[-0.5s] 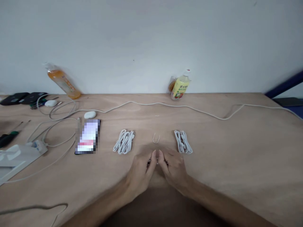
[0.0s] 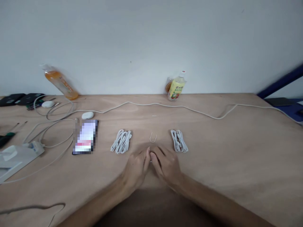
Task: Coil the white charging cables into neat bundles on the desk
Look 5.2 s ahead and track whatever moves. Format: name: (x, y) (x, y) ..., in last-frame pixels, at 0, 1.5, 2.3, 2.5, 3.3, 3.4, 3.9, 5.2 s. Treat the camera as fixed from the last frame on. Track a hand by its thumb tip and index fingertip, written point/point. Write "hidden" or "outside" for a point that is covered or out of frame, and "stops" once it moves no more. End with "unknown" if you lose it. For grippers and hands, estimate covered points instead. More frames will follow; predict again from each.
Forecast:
left hand: (150, 149)/(151, 162) (150, 152)/(151, 162) (150, 150)/(149, 165) (151, 152)/(151, 165) (151, 155)/(151, 165) stops
right hand: (153, 151)/(151, 161) (153, 154)/(153, 166) (153, 153)/(152, 163) (154, 152)/(153, 164) (155, 154)/(155, 167) stops

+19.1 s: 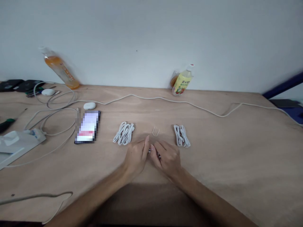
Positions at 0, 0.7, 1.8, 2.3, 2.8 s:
coiled white charging cable: (150, 151) (158, 144) (149, 132) (146, 130) (144, 130)
white twist tie: (155, 132) (155, 132) hidden (153, 135) (151, 137)
left hand: (150, 139)/(149, 153) (158, 145)/(156, 145) (154, 135)/(147, 144) (152, 131)/(145, 141) (150, 131)/(146, 140)
right hand: (153, 144)/(152, 155) (158, 134)/(162, 148) (155, 136)/(153, 137) (155, 135)/(153, 137) (157, 139)/(154, 142)

